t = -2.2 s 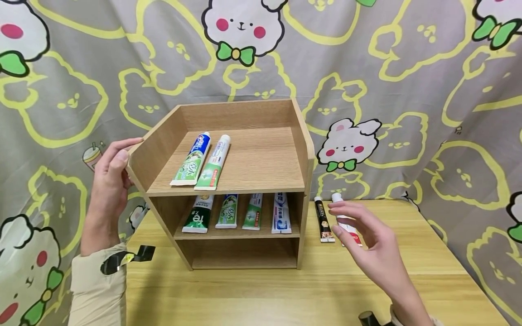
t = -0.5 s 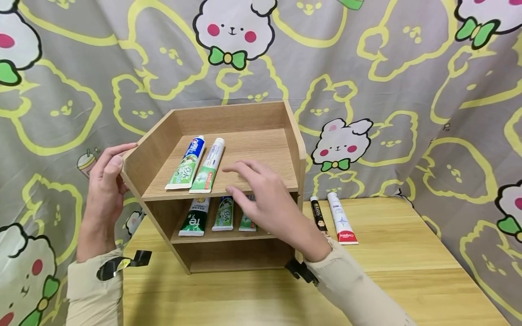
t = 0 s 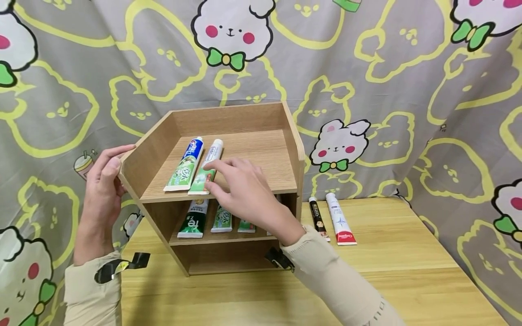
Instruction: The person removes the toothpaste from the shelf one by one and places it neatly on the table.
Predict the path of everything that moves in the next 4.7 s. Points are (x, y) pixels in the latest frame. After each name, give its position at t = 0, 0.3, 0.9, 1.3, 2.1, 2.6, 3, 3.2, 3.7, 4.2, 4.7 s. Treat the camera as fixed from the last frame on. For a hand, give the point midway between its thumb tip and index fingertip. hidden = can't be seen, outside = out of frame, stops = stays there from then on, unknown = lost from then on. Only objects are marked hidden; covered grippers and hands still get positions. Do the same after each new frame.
white and green toothpaste tube: (208, 165) (208, 163) (209, 161) (215, 158) (226, 162) (229, 154) (232, 148) (231, 149) (231, 159) (234, 169) (240, 181)
right hand: (202, 178) (194, 177) (199, 176) (205, 172) (224, 161) (226, 162) (227, 164) (228, 169) (232, 182) (236, 195) (242, 211)

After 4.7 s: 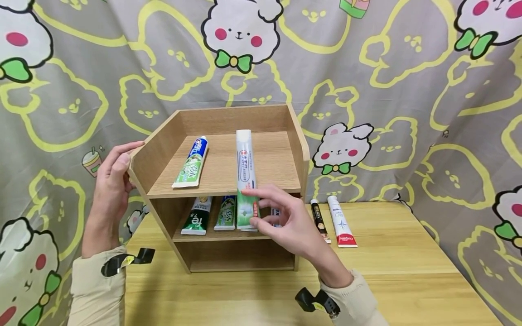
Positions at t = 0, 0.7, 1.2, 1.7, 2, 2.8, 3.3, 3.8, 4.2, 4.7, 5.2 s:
white and green toothpaste tube: (245, 179) (265, 192) (283, 196) (301, 197) (316, 187) (350, 176) (360, 175) (360, 178) (364, 181) (364, 186) (364, 195)
right hand: (247, 208) (270, 224) (289, 228) (307, 229) (322, 220) (355, 204) (365, 199) (370, 198) (373, 199) (375, 201) (373, 208)

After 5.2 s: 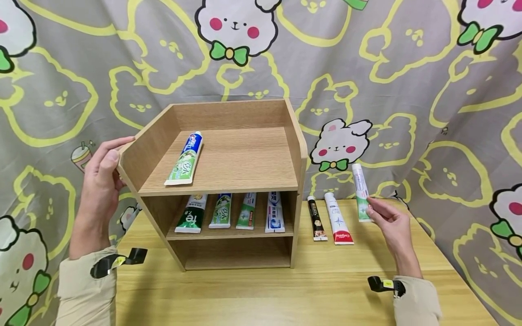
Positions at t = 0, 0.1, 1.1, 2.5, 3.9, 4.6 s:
white and green toothpaste tube: (361, 193) (360, 194) (356, 206) (351, 214) (356, 213) (356, 213)
right hand: (371, 206) (370, 207) (367, 217) (365, 225) (367, 217) (365, 206)

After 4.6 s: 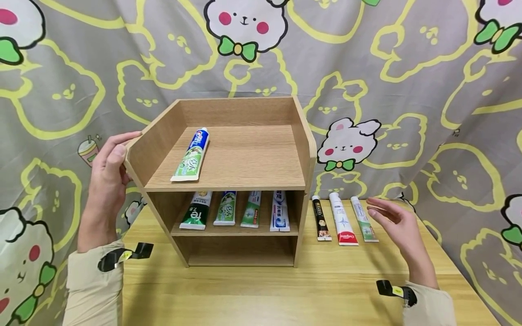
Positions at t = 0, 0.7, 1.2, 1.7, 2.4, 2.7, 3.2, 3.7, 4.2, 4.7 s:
right hand: (372, 207) (358, 206) (336, 217) (307, 224) (249, 199) (230, 185) (205, 168) (186, 159) (176, 158) (179, 159)

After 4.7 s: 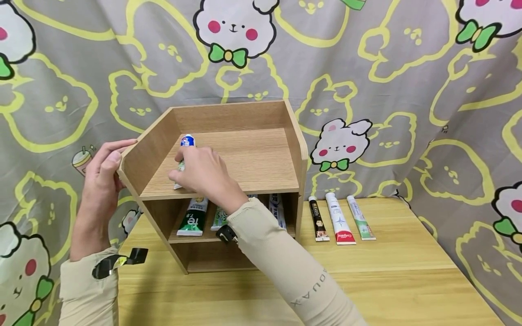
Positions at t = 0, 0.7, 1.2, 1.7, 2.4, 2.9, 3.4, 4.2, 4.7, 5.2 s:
blue and green Crest toothpaste tube: (183, 160) (195, 159) (196, 159) (192, 158) (194, 155) (196, 162) (201, 169) (216, 181) (234, 188) (256, 190)
right hand: (173, 166) (186, 159) (190, 161) (190, 171) (193, 178) (199, 188) (206, 201) (225, 217) (241, 225) (263, 230)

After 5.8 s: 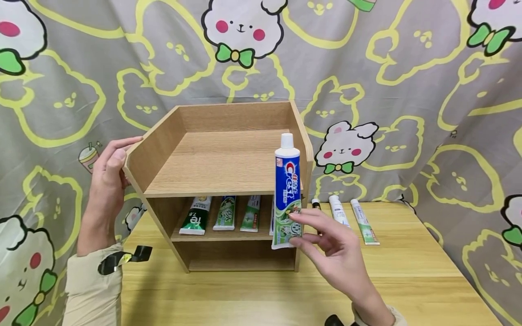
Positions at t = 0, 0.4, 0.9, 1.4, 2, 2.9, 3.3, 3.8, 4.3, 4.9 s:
blue and green Crest toothpaste tube: (287, 192) (311, 188) (341, 184) (368, 173) (393, 170) (400, 176) (400, 181) (396, 190) (393, 201) (389, 210)
right hand: (295, 233) (318, 229) (348, 221) (375, 207) (399, 199) (408, 202) (410, 203) (407, 209) (405, 215) (401, 222)

